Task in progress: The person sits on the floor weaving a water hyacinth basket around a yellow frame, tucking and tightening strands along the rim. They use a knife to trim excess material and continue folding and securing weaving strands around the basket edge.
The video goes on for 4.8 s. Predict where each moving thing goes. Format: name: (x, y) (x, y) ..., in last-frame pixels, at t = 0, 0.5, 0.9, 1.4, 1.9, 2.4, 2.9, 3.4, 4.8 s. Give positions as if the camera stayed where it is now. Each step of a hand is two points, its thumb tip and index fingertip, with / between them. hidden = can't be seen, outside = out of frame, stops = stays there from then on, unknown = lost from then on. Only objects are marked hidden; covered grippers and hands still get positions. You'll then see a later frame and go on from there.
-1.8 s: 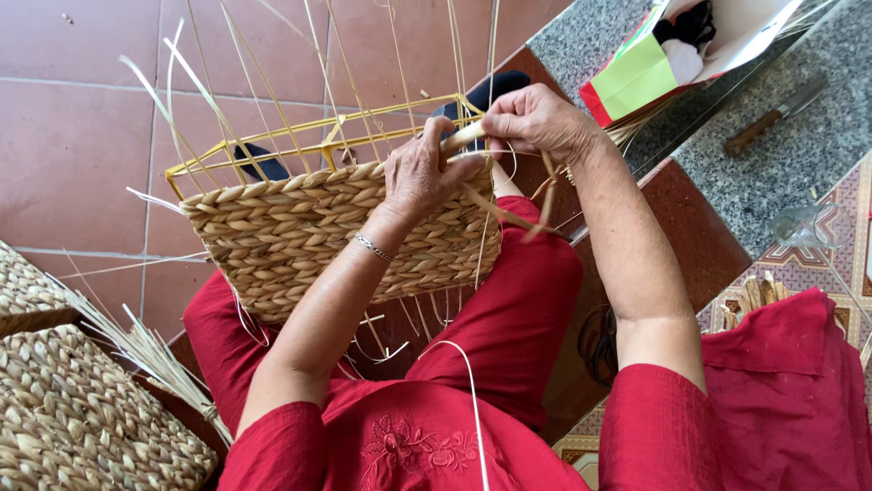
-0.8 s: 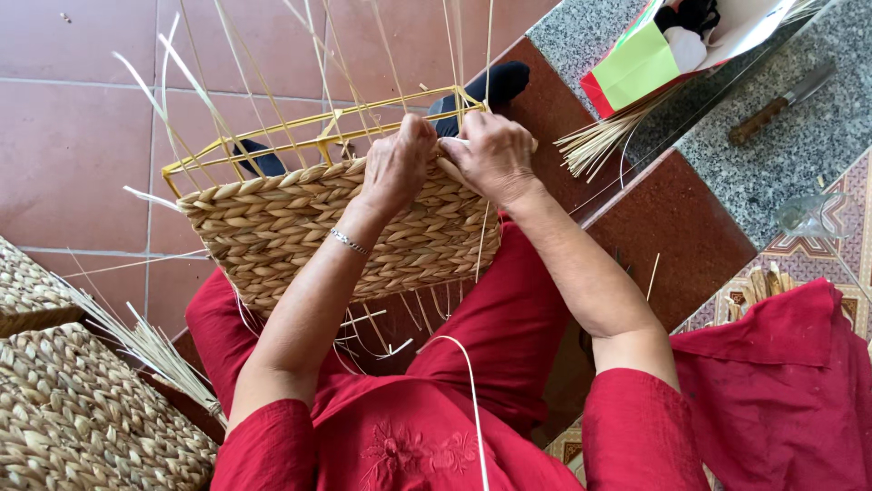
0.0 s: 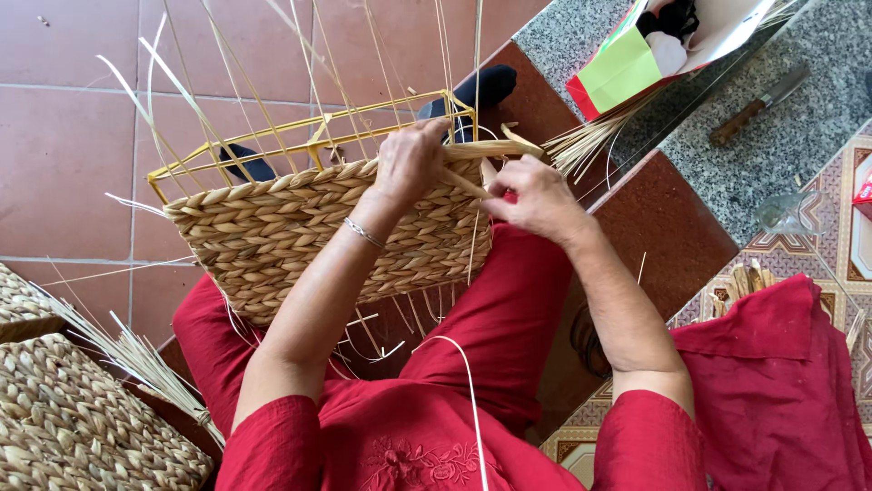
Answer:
thick water hyacinth strand: (490, 147) (472, 156) (492, 168) (474, 165) (483, 166) (513, 162) (513, 79) (456, 48) (463, 49)
thin water hyacinth strand: (470, 187) (593, 116) (552, 141) (573, 111) (511, 137) (532, 134) (523, 136) (568, 128) hidden
left hand: (437, 141)/(445, 121) (452, 168)/(459, 139) (464, 132)/(453, 130) (448, 155)/(441, 152) (445, 126)/(426, 96) (446, 132)/(457, 121) (471, 133)/(461, 136) (457, 123)/(430, 108) (468, 154)/(459, 156)
right hand: (483, 201)/(493, 190) (477, 110)/(488, 108) (505, 126)/(506, 129) (451, 139)/(480, 130) (486, 142)/(506, 134) (528, 171)/(525, 153) (553, 62)/(550, 62) (491, 83)/(493, 98) (468, 120)/(480, 112)

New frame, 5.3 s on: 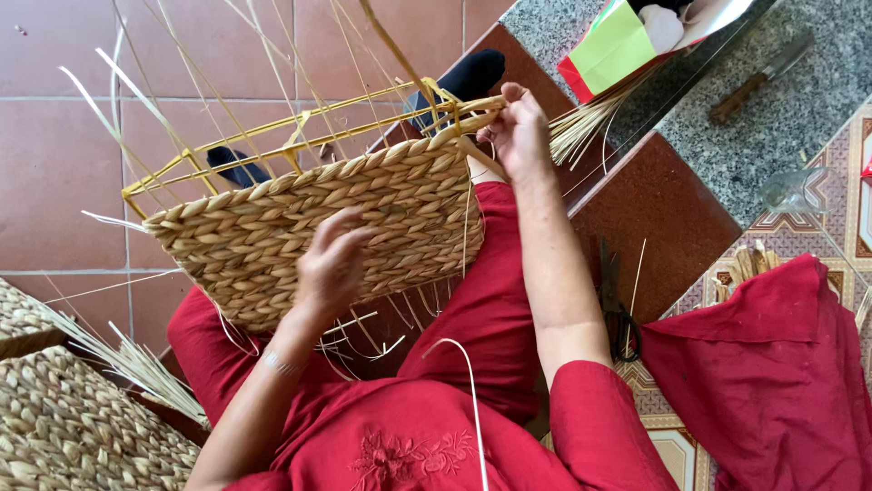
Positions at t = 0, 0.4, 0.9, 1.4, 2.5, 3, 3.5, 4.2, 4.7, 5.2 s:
thick water hyacinth strand: (477, 109) (466, 113) (556, 108) (426, 152) (291, 203) (299, 207) (292, 223) (333, 262) (449, 296) (469, 279)
thin water hyacinth strand: (485, 161) (485, 161) (485, 161) (485, 161) (541, 190) (579, 137) (530, 81) (537, 79) (456, 65) (429, 80)
left hand: (359, 242)/(370, 231) (210, 258)/(211, 244) (171, 238)/(149, 224) (387, 210)/(381, 180) (417, 141)/(438, 135) (396, 141)/(424, 134) (404, 154)/(430, 151) (418, 165)/(435, 161) (458, 214)/(473, 192) (440, 156)/(439, 136)
right hand: (504, 102)/(500, 80) (480, 91)/(473, 111) (590, 73)/(574, 69) (372, 168)/(359, 166) (480, 158)/(476, 172) (473, 139)/(475, 145) (472, 117)/(472, 119) (477, 131)/(485, 129) (467, 107)/(458, 107) (457, 117)/(446, 121)

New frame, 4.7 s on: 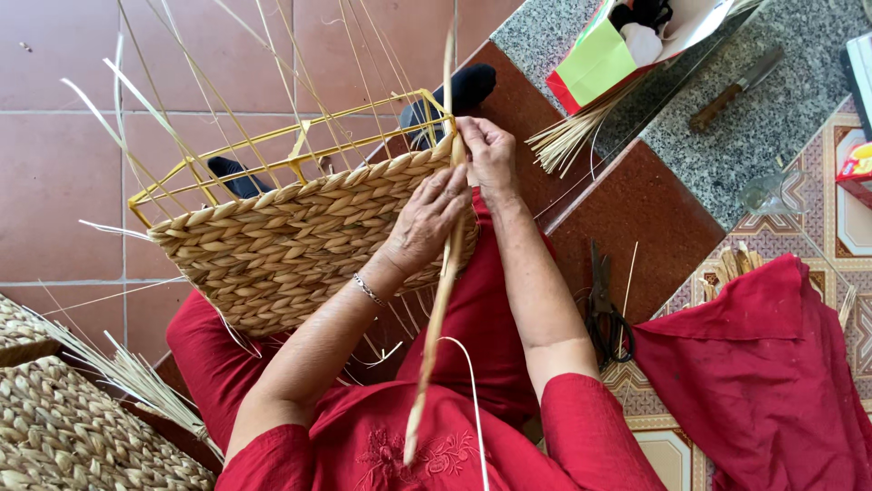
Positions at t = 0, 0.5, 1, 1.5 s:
thick water hyacinth strand: (444, 293) (464, 277) (455, 271) (452, 272)
thin water hyacinth strand: (448, 75) (425, 88) (399, 103) hidden
left hand: (452, 214)/(465, 193) (434, 160)/(433, 141) (441, 156)/(436, 139) (460, 165)/(451, 161)

